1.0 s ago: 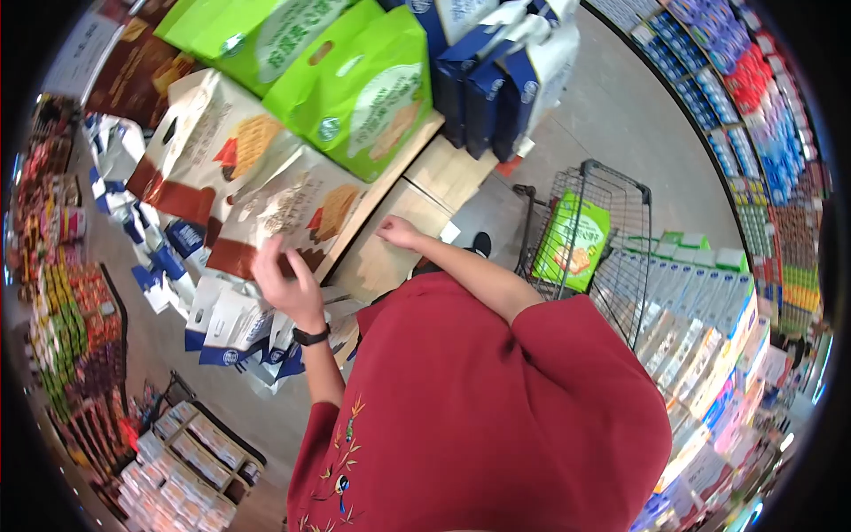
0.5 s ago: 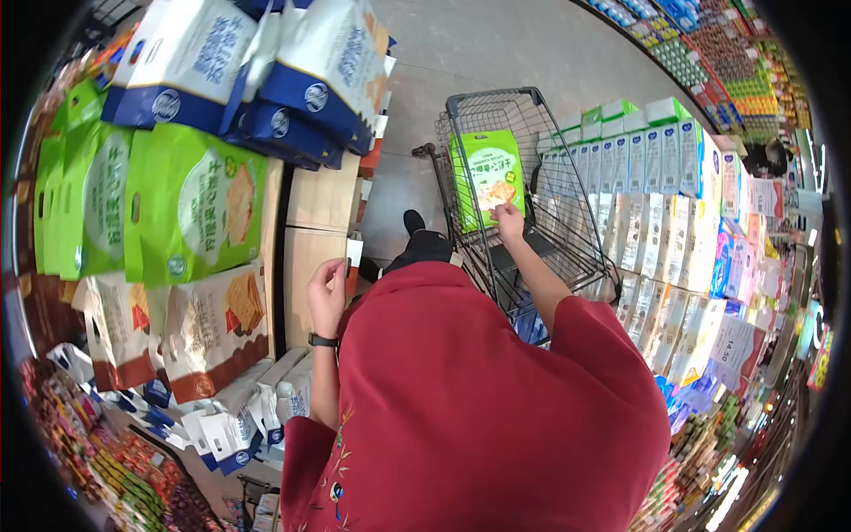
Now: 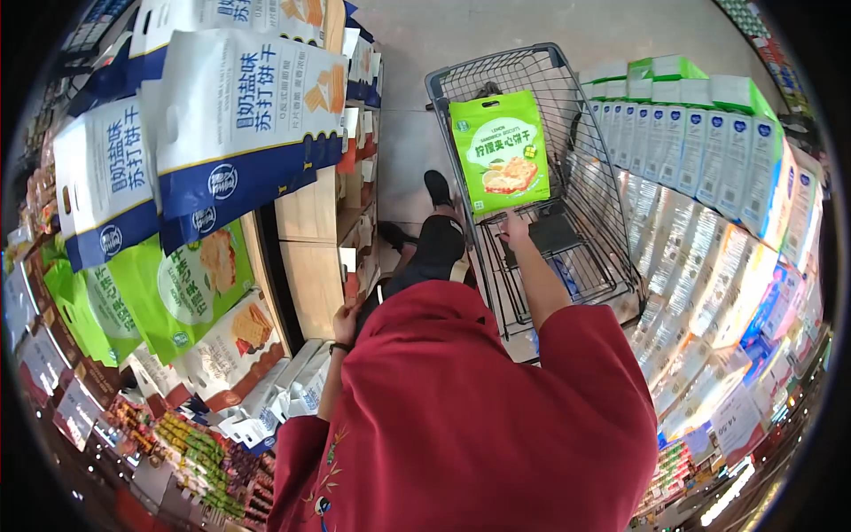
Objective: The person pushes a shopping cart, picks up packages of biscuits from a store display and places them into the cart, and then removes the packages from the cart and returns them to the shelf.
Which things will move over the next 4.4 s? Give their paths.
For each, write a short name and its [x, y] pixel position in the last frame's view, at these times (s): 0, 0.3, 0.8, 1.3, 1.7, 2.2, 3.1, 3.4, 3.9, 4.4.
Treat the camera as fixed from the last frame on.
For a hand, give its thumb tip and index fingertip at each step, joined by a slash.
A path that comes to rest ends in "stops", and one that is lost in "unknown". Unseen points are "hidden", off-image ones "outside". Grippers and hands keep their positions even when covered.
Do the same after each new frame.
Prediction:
green bag of lemon sandwich biscuits: [500, 152] [501, 149] [502, 143] [519, 170] [476, 240] [319, 289] [283, 290] [248, 265] stops
left hand: [354, 304]/[357, 305] [360, 300]/[362, 298] [363, 301]/[369, 296] [340, 285]/[346, 278] [324, 310]/[335, 286] [297, 347]/[281, 327] [279, 375]/[252, 367] [259, 340]/[236, 333] [253, 322]/[232, 317] [294, 303]/[281, 300]
right hand: [507, 207]/[504, 217] [504, 182]/[492, 187] [504, 179]/[501, 182] [539, 206]/[531, 196] [509, 325]/[510, 297] [396, 311]/[391, 299] [306, 265]/[310, 263] [271, 250]/[287, 242] [256, 260]/[267, 241] [362, 256]/[361, 256]

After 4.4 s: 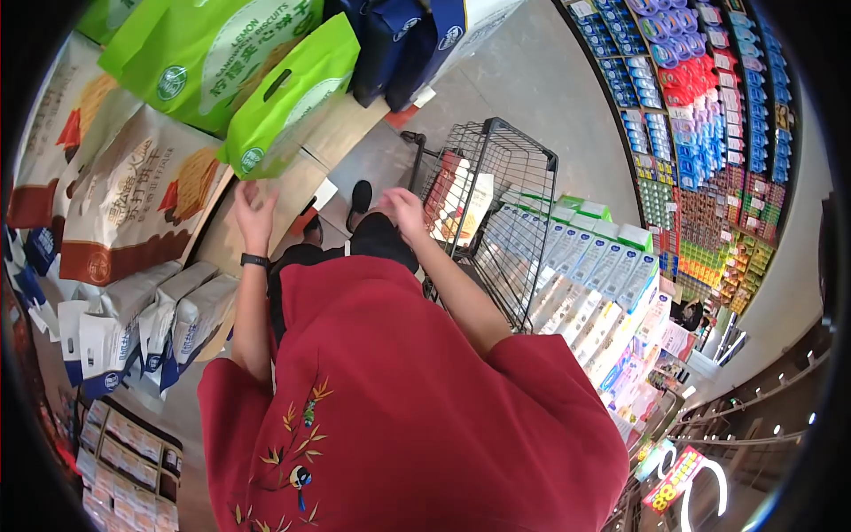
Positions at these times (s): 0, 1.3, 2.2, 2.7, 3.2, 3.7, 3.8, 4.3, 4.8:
white and brown bag of soda crackers: [459, 199] [467, 198] [491, 228] [478, 272] [275, 262] [223, 242] [214, 237] [206, 228] [218, 206]
left hand: [275, 191]/[252, 180] [338, 237]/[332, 239] [342, 189]/[340, 187] [308, 212]/[320, 211] [228, 268]/[246, 248] [224, 284]/[235, 260] [222, 280]/[236, 258] [219, 252]/[230, 241] [236, 218]/[251, 207]
right hand: [391, 192]/[383, 192] [462, 160]/[463, 152] [514, 255]/[522, 253] [506, 286]/[524, 289] [266, 356]/[265, 344] [176, 324]/[170, 309] [171, 306]/[168, 294] [163, 268]/[152, 264] [438, 229]/[439, 213]

